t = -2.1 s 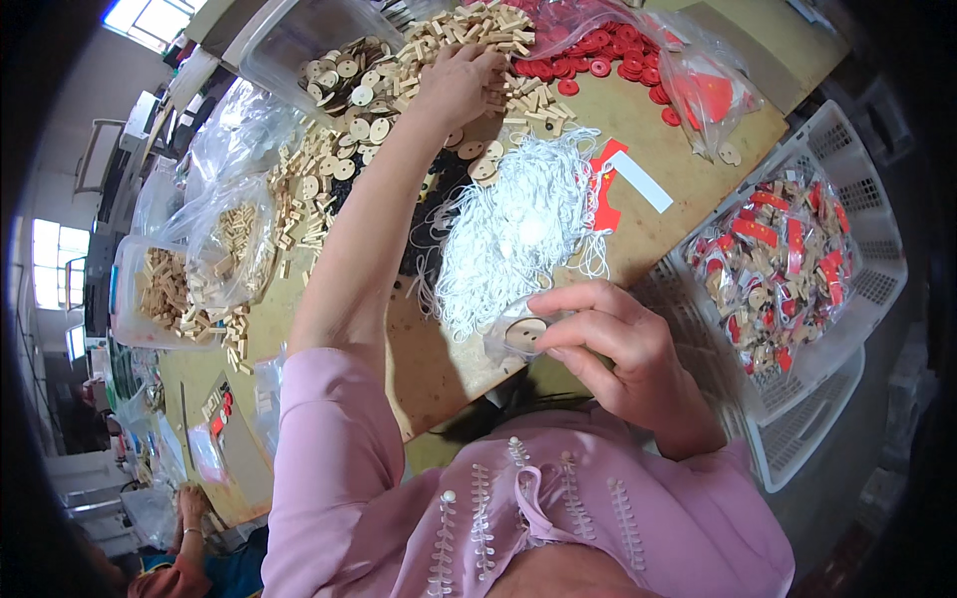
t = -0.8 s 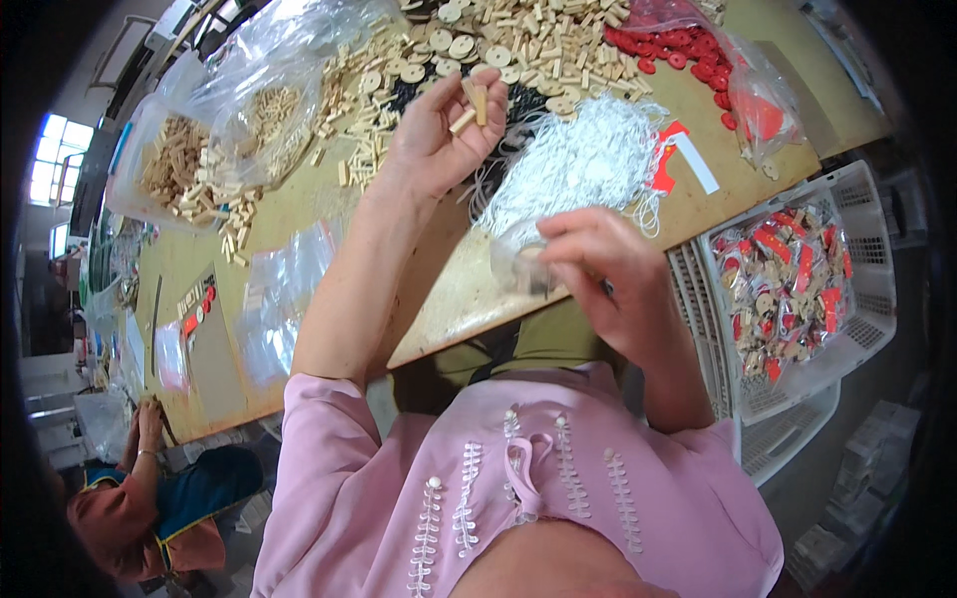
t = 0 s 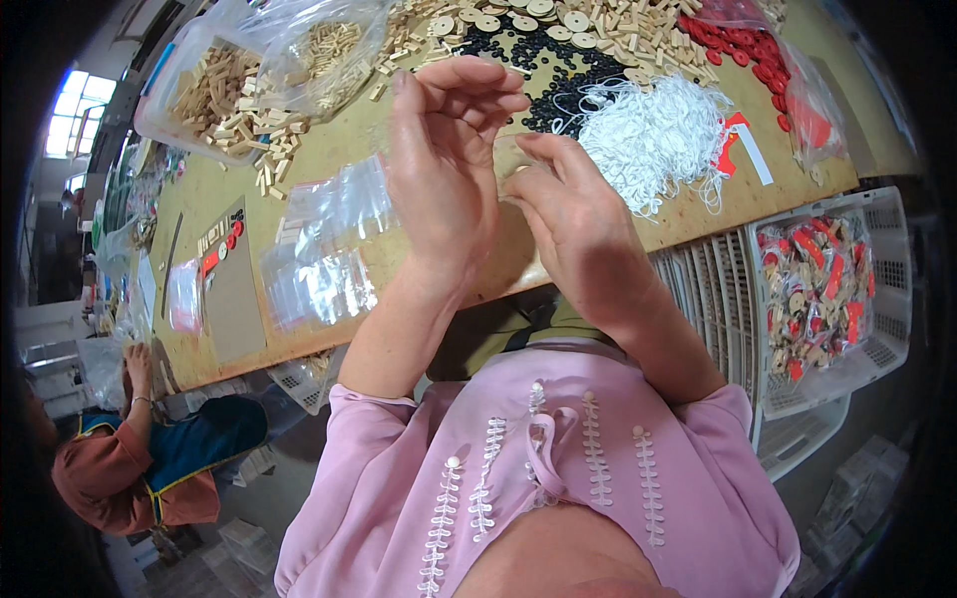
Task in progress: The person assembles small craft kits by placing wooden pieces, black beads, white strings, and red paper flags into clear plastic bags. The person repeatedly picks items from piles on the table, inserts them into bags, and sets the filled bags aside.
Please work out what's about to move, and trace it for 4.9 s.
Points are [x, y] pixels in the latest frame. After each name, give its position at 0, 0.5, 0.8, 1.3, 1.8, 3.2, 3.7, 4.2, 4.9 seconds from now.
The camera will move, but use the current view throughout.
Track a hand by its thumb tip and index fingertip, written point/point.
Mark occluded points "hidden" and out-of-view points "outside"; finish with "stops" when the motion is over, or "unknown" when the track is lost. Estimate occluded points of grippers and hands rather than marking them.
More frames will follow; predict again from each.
clear plastic zip bag: [510, 167] [597, 235] [626, 233] [623, 236] [609, 239] [595, 192] [591, 188] [568, 152] [561, 151]
small wooden disc: hidden hidden [630, 51] [613, 35] [597, 35] hidden hidden hidden hidden
left hand: [387, 77]/[478, 65] [600, 51]/[603, 45] [633, 60]/[639, 49] [611, 31]/[611, 28] [601, 39]/[593, 33] [579, 162]/[571, 143] [578, 176]/[569, 166] [558, 175]/[551, 163] [552, 174]/[548, 163]
right hand: [533, 200]/[525, 181] [622, 247]/[619, 230] [646, 250]/[647, 233] [640, 246]/[644, 234] [628, 249]/[629, 237] [629, 169]/[625, 159] [625, 167]/[616, 158] [739, 61]/[737, 52] [744, 70]/[745, 61]

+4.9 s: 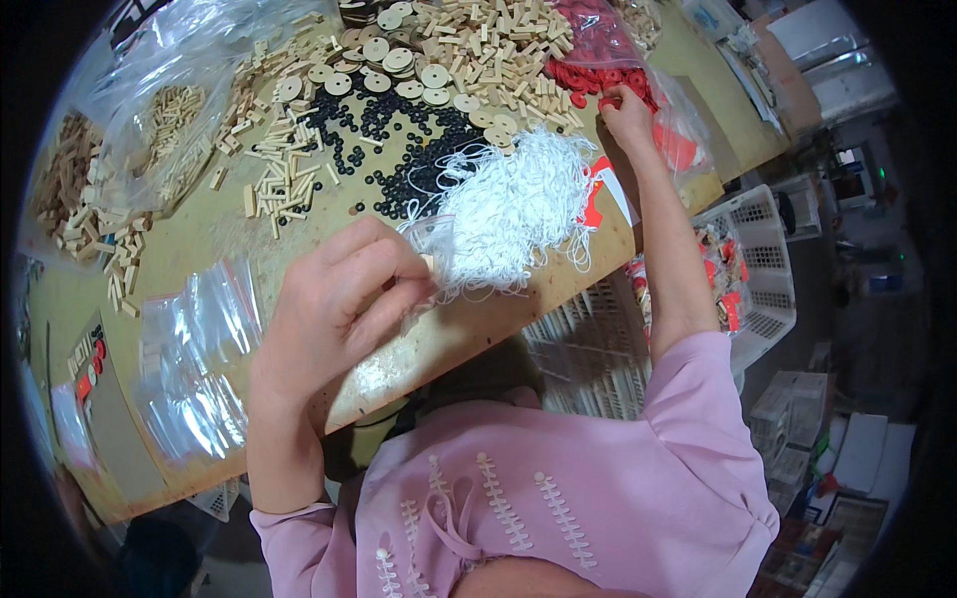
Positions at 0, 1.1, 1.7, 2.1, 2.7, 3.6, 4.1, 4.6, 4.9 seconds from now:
clear plastic zip bag: [428, 257] [420, 281] [420, 228] [417, 215] [404, 270] [405, 258] [411, 266] [412, 267] [414, 277]
red plastic wheels: [612, 100] [435, 267] [426, 222] [417, 211] [406, 259] [403, 271] [411, 279] [411, 282] [414, 289]
red paper flag with white back: [618, 194] [618, 194] [618, 194] [618, 194] [618, 194] [612, 190] [608, 178] [613, 240] [620, 238]
left hand: [419, 284]/[415, 275] [420, 263]/[420, 249] [439, 270]/[436, 201] [453, 273]/[445, 188] [377, 263]/[371, 254] [383, 260]/[374, 258] [391, 264]/[384, 262] [397, 266]/[389, 264] [398, 281]/[394, 280]
right hand: [604, 102]/[605, 92] [462, 258]/[437, 244] [442, 208]/[432, 195] [439, 202]/[429, 191] [429, 249]/[424, 233] [628, 200]/[635, 195] [609, 184]/[612, 171] [628, 267]/[625, 227] [639, 245]/[633, 234]

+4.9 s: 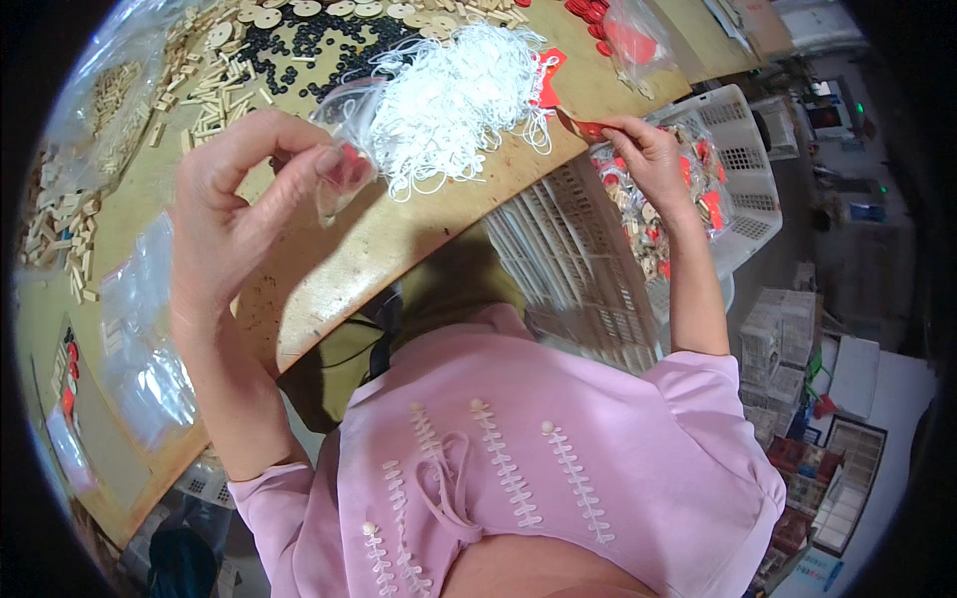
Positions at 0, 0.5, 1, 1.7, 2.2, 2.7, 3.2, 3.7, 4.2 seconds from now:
clear plastic zip bag: [345, 152] [311, 199] [321, 209] [323, 216] [345, 264] [404, 288] [383, 244] [332, 248] [315, 271]
red plastic wheels: [347, 166] [316, 211] [322, 218] hidden hidden hidden hidden hidden hidden
red paper flag with white back: [585, 129] [399, 76] [358, 144] [317, 228] [344, 273] [411, 304] [393, 262] [349, 284] [309, 306]
knotted white string: hidden hidden hidden hidden hidden [361, 116] [249, 102] [308, 215] [316, 262]
left hand: [327, 158]/[325, 161] [297, 188]/[295, 181] [313, 193]/[301, 179] [313, 184]/[306, 174] [334, 236]/[323, 226] [344, 125]/[333, 125] [223, 112]/[227, 97] [286, 216]/[269, 192] [330, 302]/[308, 259]
right hand: [606, 134]/[598, 123] [453, 40]/[415, 37] [364, 95]/[352, 113] [347, 193]/[338, 186] [387, 213]/[369, 198] [445, 280]/[434, 275] [432, 240]/[420, 230] [369, 235]/[347, 231] [357, 260]/[335, 263]

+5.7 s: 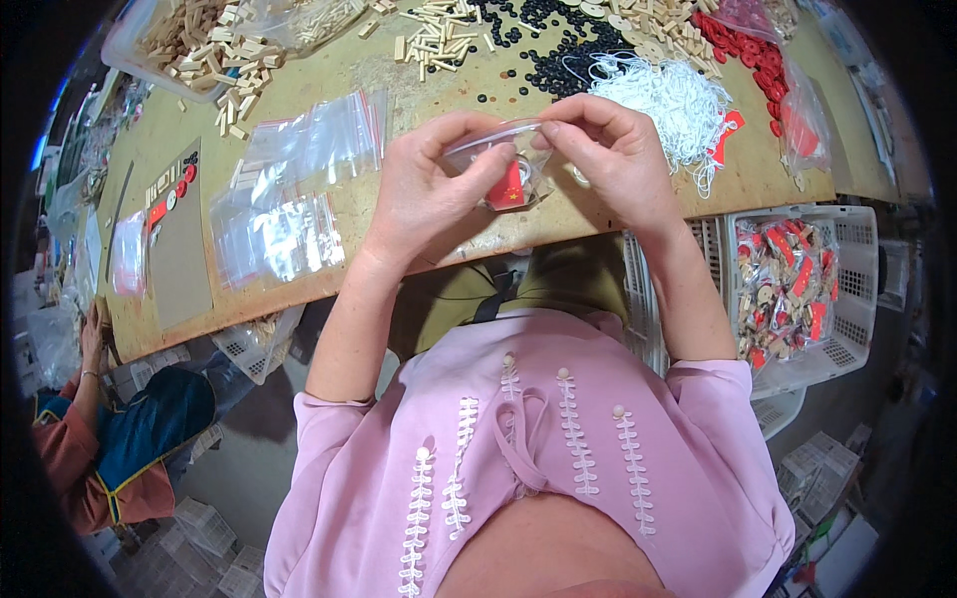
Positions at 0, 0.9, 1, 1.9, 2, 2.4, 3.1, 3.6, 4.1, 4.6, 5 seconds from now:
clear plastic zip bag: [505, 167] [507, 141] [505, 140] [570, 177] [581, 174] [687, 176] hidden hidden hidden hidden hidden
red plastic wheels: hidden hidden hidden [548, 180] [557, 174] [668, 177] hidden hidden hidden hidden hidden
red paper flag with white back: [508, 185] [499, 148] [497, 147] hidden hidden hidden hidden hidden hidden hidden hidden
knotted white string: [525, 169] [479, 113] [480, 113] [539, 215] [549, 207] hidden hidden hidden hidden hidden hidden
clear plastic zip bag: hidden hidden hidden hidden hidden [330, 140] [409, 159] [460, 192] [451, 173] [436, 188] [369, 198]
left hand: [506, 145]/[510, 143] [496, 167]/[489, 127] [499, 169]/[497, 131] [456, 159]/[463, 137] [460, 166]/[467, 155] [336, 154]/[318, 143] [374, 175]/[367, 172] [432, 181]/[424, 174] [456, 199]/[455, 191] [431, 230]/[421, 228] [292, 167]/[297, 153]
right hand: [546, 129]/[533, 126] [560, 102]/[547, 98] [559, 99]/[546, 95] [583, 179]/[580, 107] [592, 173]/[593, 105] [709, 189]/[714, 137] [540, 178]/[524, 172] [473, 198]/[475, 211] [469, 198]/[483, 213] [468, 172]/[471, 167] [406, 178]/[387, 171]

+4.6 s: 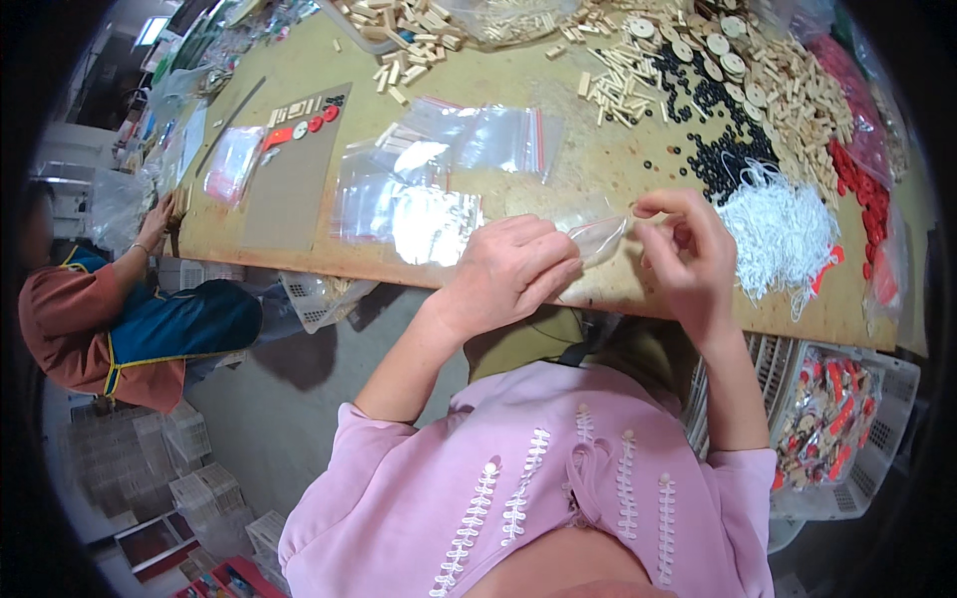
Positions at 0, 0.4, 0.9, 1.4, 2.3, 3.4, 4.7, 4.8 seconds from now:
clear plastic zip bag: [592, 233] [531, 218] [550, 192] [551, 171] [573, 200] [582, 150] [580, 222] [580, 221]
few wooden blocks: hidden hidden [417, 74] [548, 140] [585, 217] [598, 164] [601, 249] [601, 250]
few short wooden pegs: hidden hidden hidden hidden outside [582, 92] [577, 233] [577, 233]
left hand: [573, 269]/[565, 264] [460, 155]/[468, 144] [416, 84]/[405, 79] [531, 147]/[552, 112] outside [575, 98]/[592, 72] [596, 84]/[603, 72] [593, 83]/[599, 73]
right hand: [626, 232]/[630, 228] [572, 214]/[557, 201] [576, 177]/[568, 167] [575, 173]/[567, 162] [574, 171]/[571, 163] [607, 134]/[601, 130] [580, 182]/[576, 179] [581, 183]/[575, 179]

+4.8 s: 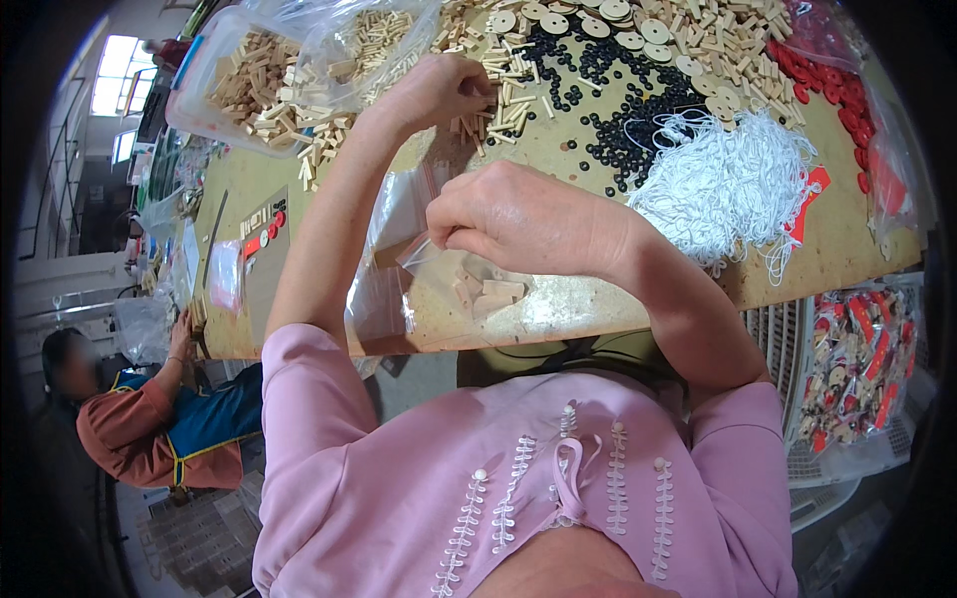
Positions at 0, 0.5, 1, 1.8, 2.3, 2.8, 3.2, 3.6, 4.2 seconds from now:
clear plastic zip bag: [467, 275] [469, 270] [475, 269] [457, 213] [453, 222] [458, 279] [558, 380] [580, 345] [576, 338]
few wooden blocks: [498, 295] [497, 291] [498, 291] [475, 229] [477, 238] [482, 300] [573, 397] [577, 378] [580, 357]
few thin wooden sticks: [487, 90] [486, 94] [484, 97] [438, 146] [463, 217] hidden hidden hidden hidden
handful of black beads: hidden hidden hidden hidden hidden hidden [591, 134] [604, 117] [606, 100]
left hand: [481, 102]/[486, 87] [480, 108]/[470, 105] [480, 111]/[469, 105] [435, 171]/[431, 168] [399, 204]/[405, 170] [448, 251]/[460, 232] [612, 162]/[593, 113] [616, 131]/[609, 104] [606, 86]/[611, 82]
right hand: [454, 239]/[451, 234] [458, 229]/[454, 225] [462, 224]/[452, 223] [469, 184]/[463, 177] [465, 185]/[460, 180] [449, 287]/[437, 269] [584, 382]/[577, 371] [611, 354]/[605, 346] [607, 328]/[600, 325]

